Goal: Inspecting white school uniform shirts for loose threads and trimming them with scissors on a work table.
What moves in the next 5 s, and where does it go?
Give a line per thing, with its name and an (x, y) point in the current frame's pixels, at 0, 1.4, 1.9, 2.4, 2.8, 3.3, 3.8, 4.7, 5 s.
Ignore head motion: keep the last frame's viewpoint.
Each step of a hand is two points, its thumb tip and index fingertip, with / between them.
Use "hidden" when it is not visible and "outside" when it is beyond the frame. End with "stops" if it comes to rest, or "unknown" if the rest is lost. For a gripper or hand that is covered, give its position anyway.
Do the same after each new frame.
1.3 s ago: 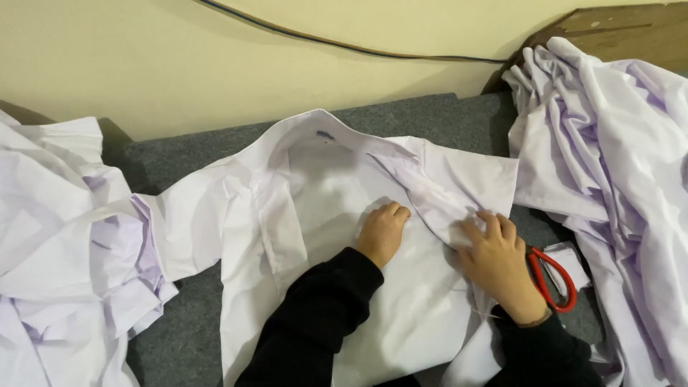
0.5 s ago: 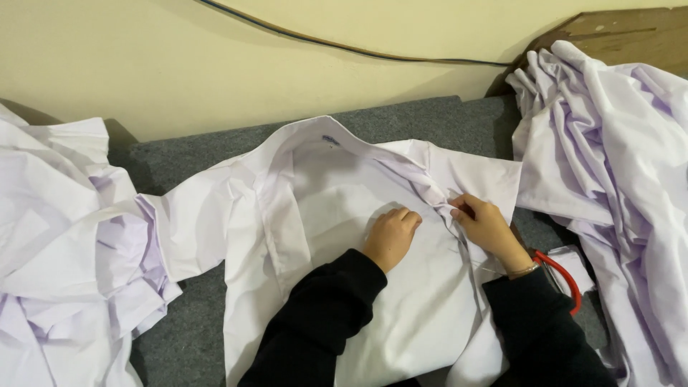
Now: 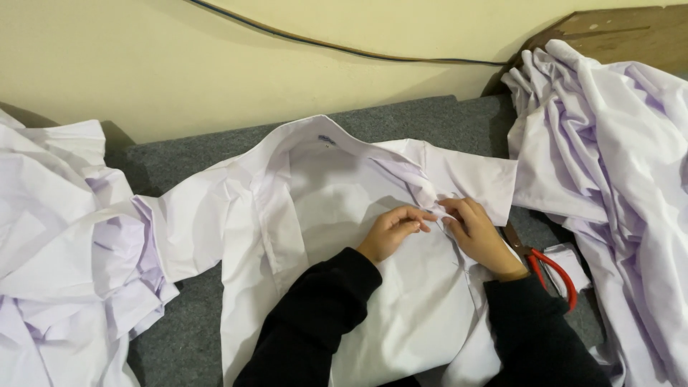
red-handled scissors: (540, 264) (529, 260) (546, 267) (559, 315) (511, 304) (491, 276) (484, 262) stops
right hand: (444, 218)/(440, 204) (516, 271)/(539, 272) (541, 277)/(564, 271) (549, 314)/(551, 306) (505, 305)/(518, 329) (479, 272)/(502, 294) (468, 257)/(500, 287) (465, 255)/(497, 284) (464, 254)/(495, 282)

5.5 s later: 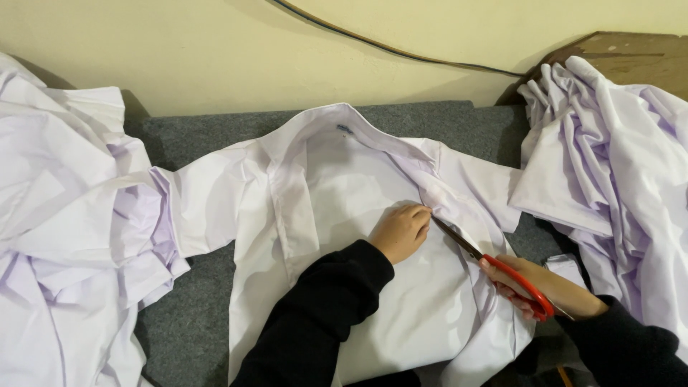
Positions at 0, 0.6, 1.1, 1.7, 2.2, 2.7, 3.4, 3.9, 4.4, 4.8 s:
white short-sleeved shirt: (371, 234) (370, 234) (372, 234) (372, 234) (372, 234) (372, 234) (373, 242) (370, 255) stops
red-handled scissors: (493, 260) (492, 262) (491, 262) (488, 260) (491, 261) (512, 280) (561, 290) (548, 274) (530, 265) (528, 267)
left hand: (426, 224)/(429, 217) (426, 224)/(430, 216) (426, 225)/(427, 222) (425, 224)/(425, 223) (424, 225)/(425, 222) (421, 224)/(429, 213) (425, 219)/(424, 220) outside outside (144, 386)/outside
right hand: (475, 258)/(500, 284) (475, 265)/(498, 283) (472, 258)/(497, 287) (470, 256)/(494, 285) (474, 256)/(498, 286) (510, 269)/(524, 308) (549, 292)/(565, 309) (544, 280)/(562, 298) (528, 270)/(547, 271) (523, 271)/(552, 271)

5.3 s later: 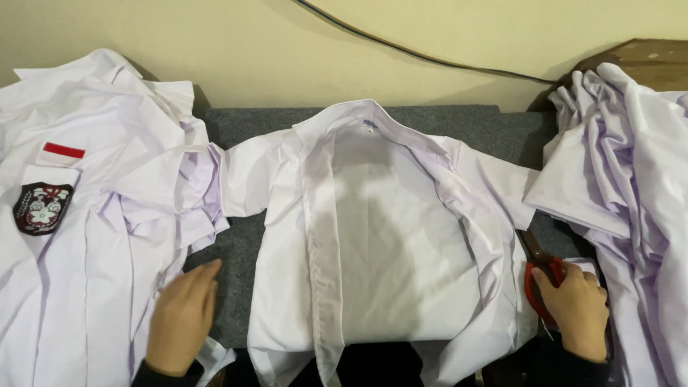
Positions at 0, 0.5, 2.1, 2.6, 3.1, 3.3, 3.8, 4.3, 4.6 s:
red-handled scissors: (543, 271) (535, 266) (564, 270) stops
left hand: (220, 287)/(219, 266) (245, 307)/(229, 316) (295, 144)/(290, 131) (280, 128)/(285, 112) (317, 209)/(312, 185) (278, 224)/(304, 214) (237, 214)/(259, 181) (263, 212)/(276, 182) (322, 202)/(328, 180)
right hand: (537, 269)/(566, 265) (542, 265)/(540, 262) unknown

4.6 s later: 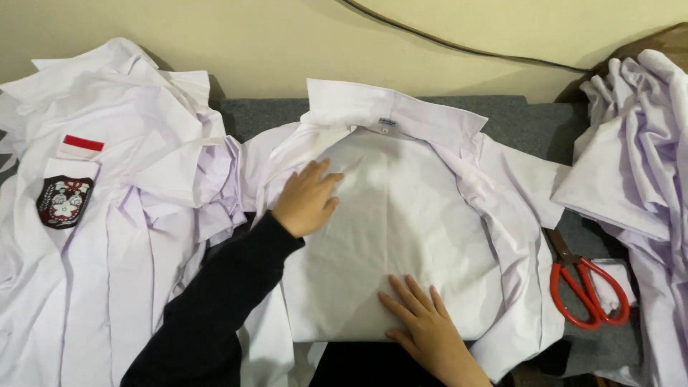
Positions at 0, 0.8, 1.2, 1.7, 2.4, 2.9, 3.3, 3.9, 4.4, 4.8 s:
white short-sleeved shirt: (389, 239) (390, 237) (390, 234) (406, 234) (398, 228) (399, 232) (400, 236) (395, 240) (405, 242) (392, 240)
left hand: (335, 199)/(341, 176) (446, 177)/(449, 179) (443, 165)/(462, 158) (470, 124)/(474, 123) (486, 207)/(485, 170) (476, 195)/(460, 166) (437, 173)/(424, 147) (481, 367)/(499, 348) (337, 154)/(329, 133) (304, 136)/(301, 131)
right hand: (388, 332)/(381, 294) (504, 327)/(538, 309) (522, 325)/(529, 326) (634, 312)/(624, 316) (516, 188)/(531, 174) (547, 188)/(544, 186) (546, 190)/(544, 188) (543, 185)/(540, 189) (460, 192)/(466, 170) (413, 173)/(419, 148)

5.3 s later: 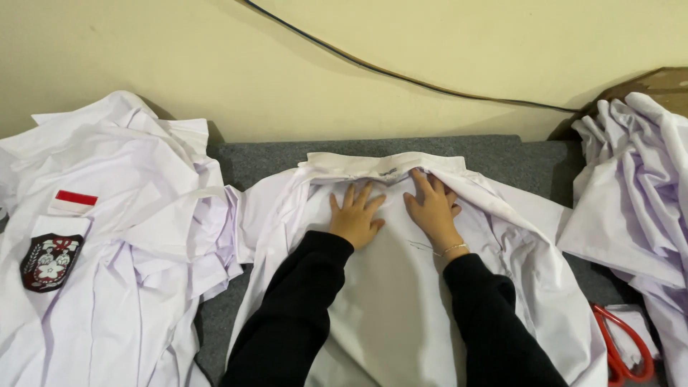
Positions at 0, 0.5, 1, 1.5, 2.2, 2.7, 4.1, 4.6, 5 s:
white short-sleeved shirt: (396, 282) (395, 274) (394, 271) (393, 270) (388, 277) (399, 294) (399, 299) (398, 300) (404, 318)
left hand: (382, 218)/(381, 198) (364, 186)/(362, 168) (362, 198)/(362, 175) (375, 198)/(381, 169) (339, 195)/(326, 179) (347, 332)/(332, 315) outside outside (148, 344)/(163, 314)
right hand: (407, 199)/(413, 171) (401, 202)/(426, 159) (415, 194)/(440, 158) (405, 210)/(392, 186) (410, 194)/(428, 174) (437, 262)/(436, 244) outside outside outside

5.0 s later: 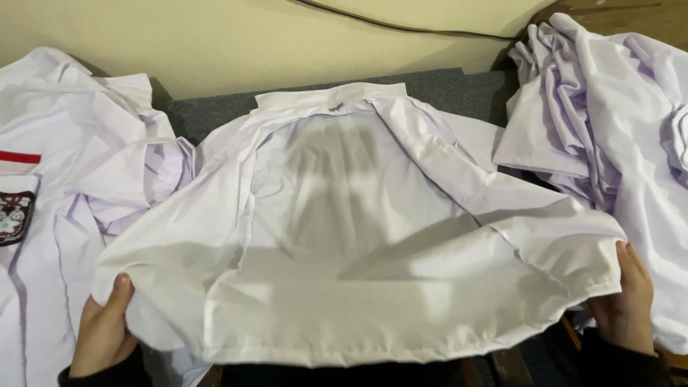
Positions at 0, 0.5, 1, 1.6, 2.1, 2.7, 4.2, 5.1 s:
white short-sleeved shirt: (360, 231) (353, 201) (355, 201) (355, 198) (353, 199) (353, 199) (353, 199) (364, 223)
left hand: (124, 276)/(135, 255) (130, 254)/(136, 231) (140, 252)/(143, 235) (181, 253)/(151, 251) (268, 267)/(267, 257) (335, 262)/(321, 223) (210, 297)/(177, 316) (257, 332)/(254, 318)
right hand: (613, 243)/(602, 241) (601, 211)/(588, 209) (580, 226)/(581, 229) (570, 226)/(569, 238) (409, 260)/(405, 243) (329, 250)/(331, 248) (548, 252)/(580, 253) unknown

